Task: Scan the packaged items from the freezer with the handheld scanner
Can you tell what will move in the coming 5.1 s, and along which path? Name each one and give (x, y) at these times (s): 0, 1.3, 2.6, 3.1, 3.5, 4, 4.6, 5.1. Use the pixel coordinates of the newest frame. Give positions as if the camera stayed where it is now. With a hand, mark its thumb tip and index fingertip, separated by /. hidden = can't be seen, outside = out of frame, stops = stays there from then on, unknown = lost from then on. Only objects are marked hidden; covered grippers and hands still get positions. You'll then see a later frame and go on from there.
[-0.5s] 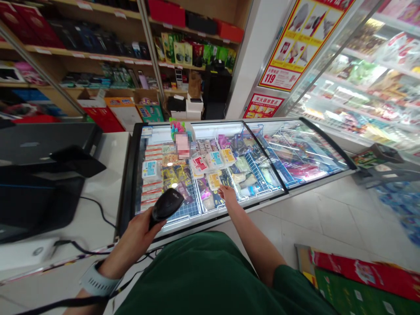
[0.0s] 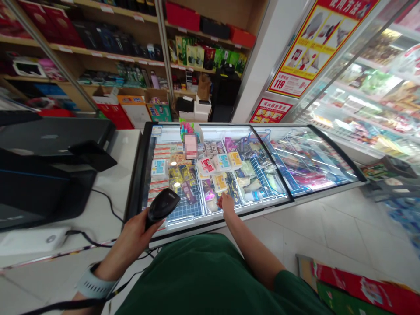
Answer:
black handheld barcode scanner: (163, 205) (127, 226) (191, 205) (182, 205) (149, 197) (115, 216) (113, 203) (147, 190)
blue-label snack packet: (159, 167) (163, 167) (208, 190) (220, 182) stops
red-label snack packet: hidden (159, 167) (159, 167) (159, 167) (159, 167) (161, 168) (168, 166) (182, 171)
left hand: (163, 219)/(160, 213) (127, 242)/(124, 237) (188, 219)/(186, 215) (180, 218)/(177, 214) (150, 211)/(146, 207) (117, 231)/(115, 226) (110, 219)/(114, 212) (141, 205)/(145, 195)
right hand: (222, 191)/(220, 197) (171, 172)/(171, 173) (216, 196)/(216, 193) (227, 186)/(228, 187) (214, 192)/(215, 197) (159, 174)/(164, 176) (167, 170)/(170, 172) (181, 177)/(185, 176)

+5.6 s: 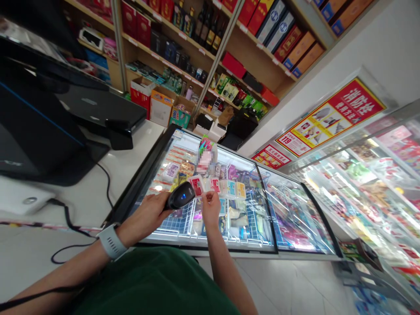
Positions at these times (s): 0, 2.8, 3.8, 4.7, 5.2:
black handheld barcode scanner: (181, 196) hidden (181, 207) hidden hidden
red-label snack packet: (197, 186) (221, 206) (221, 206) hidden hidden
purple-label snack packet: (172, 171) (196, 188) (214, 202) (223, 206) (223, 206)
right hand: (204, 195)/(205, 196) (202, 195)/(202, 194) (220, 210)/(220, 210) (205, 215)/(204, 222) (168, 177)/(171, 182)

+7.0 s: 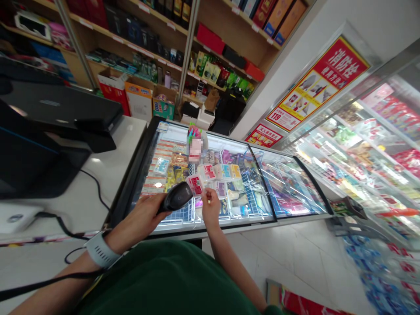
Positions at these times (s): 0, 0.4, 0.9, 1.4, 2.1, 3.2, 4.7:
black handheld barcode scanner: (178, 196) (177, 197) (169, 192) (160, 192) (122, 197) (123, 196) (168, 198)
red-label snack packet: (196, 186) (196, 186) (223, 190) stops
blue-label snack packet: (161, 165) (161, 165) (161, 165) (161, 165) (161, 165) (171, 173) (197, 185)
left hand: (173, 210)/(174, 199) (173, 210)/(174, 201) (167, 207)/(165, 199) (157, 206)/(156, 197) (118, 211)/(118, 203) (119, 210)/(118, 205) (161, 214)/(162, 203)
right hand: (205, 193)/(205, 190) (205, 195)/(206, 191) (226, 194)/(226, 196) (228, 200)/(223, 205) (163, 171)/(168, 176) (174, 177)/(175, 175) (205, 193)/(206, 190)

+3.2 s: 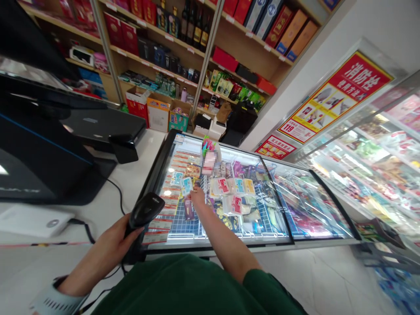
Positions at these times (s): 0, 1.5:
black handheld barcode scanner: (146, 210) (187, 215)
blue-label snack packet: (187, 186) (213, 201)
left hand: (143, 224)/(141, 218) (181, 231)/(181, 219)
right hand: (189, 189)/(190, 188) (220, 210)/(221, 206)

